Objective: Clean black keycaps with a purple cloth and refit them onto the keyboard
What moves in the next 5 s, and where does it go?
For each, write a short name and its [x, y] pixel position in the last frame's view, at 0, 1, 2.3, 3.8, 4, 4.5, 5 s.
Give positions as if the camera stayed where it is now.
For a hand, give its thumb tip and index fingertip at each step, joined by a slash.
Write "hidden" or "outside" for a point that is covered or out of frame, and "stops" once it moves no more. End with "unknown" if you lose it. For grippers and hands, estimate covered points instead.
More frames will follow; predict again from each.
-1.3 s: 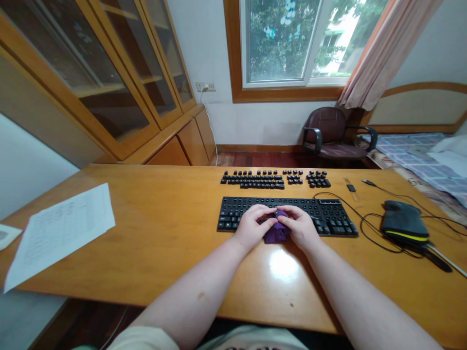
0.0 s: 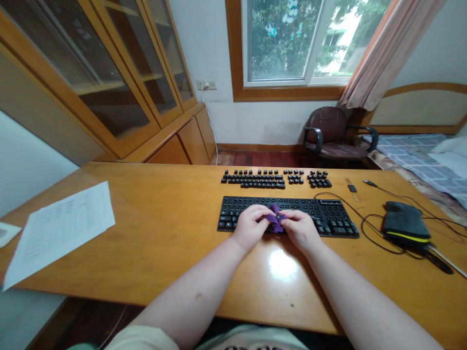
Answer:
black keycap: [279, 218] [278, 217] [241, 211] [242, 213] [240, 213] hidden hidden
left hand: [271, 218]/[277, 216] [276, 223]/[279, 211] [242, 214]/[244, 211] [243, 213]/[244, 212] [243, 213]/[243, 205] [242, 215]/[232, 193] [243, 205]/[235, 192]
right hand: [279, 222]/[282, 216] [283, 220]/[284, 212] [282, 217]/[285, 212] [284, 213]/[286, 210] stops

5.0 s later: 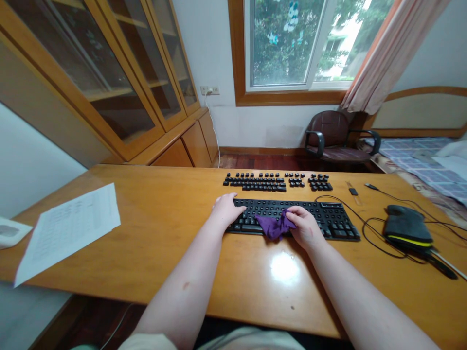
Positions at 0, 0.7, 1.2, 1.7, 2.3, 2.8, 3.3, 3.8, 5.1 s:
black keycap: [244, 189] [243, 187] [262, 193] [279, 215] stops
left hand: [244, 207]/[236, 194] [243, 190]/[244, 190] [260, 195]/[261, 193] [276, 218]/[278, 212] [275, 216]/[277, 209] [276, 217]/[277, 207] [277, 219]/[281, 217] stops
right hand: [286, 214]/[288, 212] [286, 213]/[288, 211] [287, 212]/[287, 207] [284, 217]/[282, 207] [292, 211]/[289, 211] [281, 219]/[279, 209] [282, 221]/[280, 218] [284, 217]/[280, 218] [280, 220]/[278, 222]

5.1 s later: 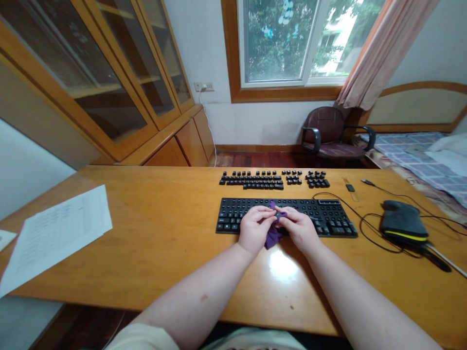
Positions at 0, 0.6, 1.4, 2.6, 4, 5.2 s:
black keycap: [279, 215] [279, 214] [278, 214] hidden [278, 213] [249, 211]
left hand: [273, 217]/[276, 215] [274, 217]/[276, 210] [274, 219]/[275, 214] [273, 220]/[274, 205] [277, 220]/[277, 214] [247, 215]/[250, 212]
right hand: [278, 219]/[276, 221] [280, 216]/[279, 210] [279, 219]/[279, 213] [281, 216]/[277, 214] [280, 217]/[279, 213] [288, 207]/[286, 203]

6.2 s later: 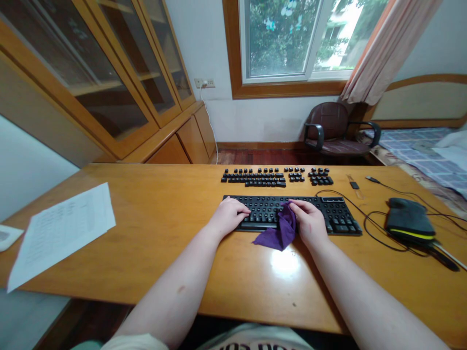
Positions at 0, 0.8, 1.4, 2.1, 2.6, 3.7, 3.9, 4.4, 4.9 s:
black keyboard: [290, 214] [290, 214] [290, 214] [290, 214] [289, 215] [280, 214] stops
left hand: [248, 214]/[251, 215] [248, 215]/[251, 214] [246, 215]/[251, 216] [251, 219]/[254, 214] [255, 233]/[254, 213] [251, 231]/[253, 219] [253, 236]/[253, 227] [253, 230]/[256, 225] [252, 234]/[257, 220]

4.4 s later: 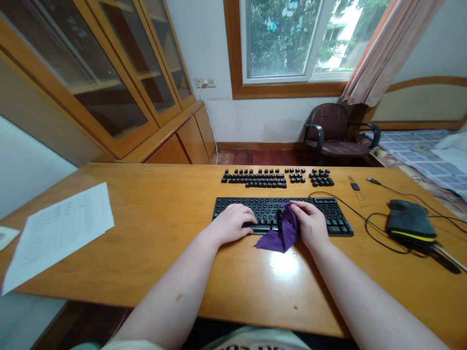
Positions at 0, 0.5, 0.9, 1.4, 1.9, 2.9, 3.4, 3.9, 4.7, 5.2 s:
black keycap: [247, 185] [247, 185] [247, 185] [247, 185] [247, 185] [247, 185] [246, 185] [248, 185] [285, 204] hidden
left hand: [254, 232]/[257, 226] [252, 235]/[258, 221] [254, 233]/[256, 229] [253, 231]/[254, 228] [254, 232]/[254, 228] [242, 217]/[238, 200] [244, 190]/[245, 184] [248, 189]/[246, 187] [281, 210]/[286, 202] [281, 215]/[286, 208]

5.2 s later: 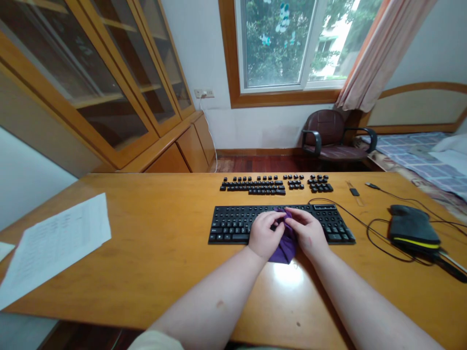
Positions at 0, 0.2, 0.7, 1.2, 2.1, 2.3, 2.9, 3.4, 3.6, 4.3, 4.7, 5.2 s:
left hand: [280, 224]/[285, 216] [282, 223]/[286, 217] [284, 223]/[287, 216] [283, 220]/[284, 215] [283, 221]/[285, 221] [284, 222]/[285, 219] [280, 217]/[281, 205] [282, 218]/[283, 216] [277, 214]/[282, 218] [287, 225]/[286, 215] [281, 220]/[283, 217] [288, 228]/[281, 219]

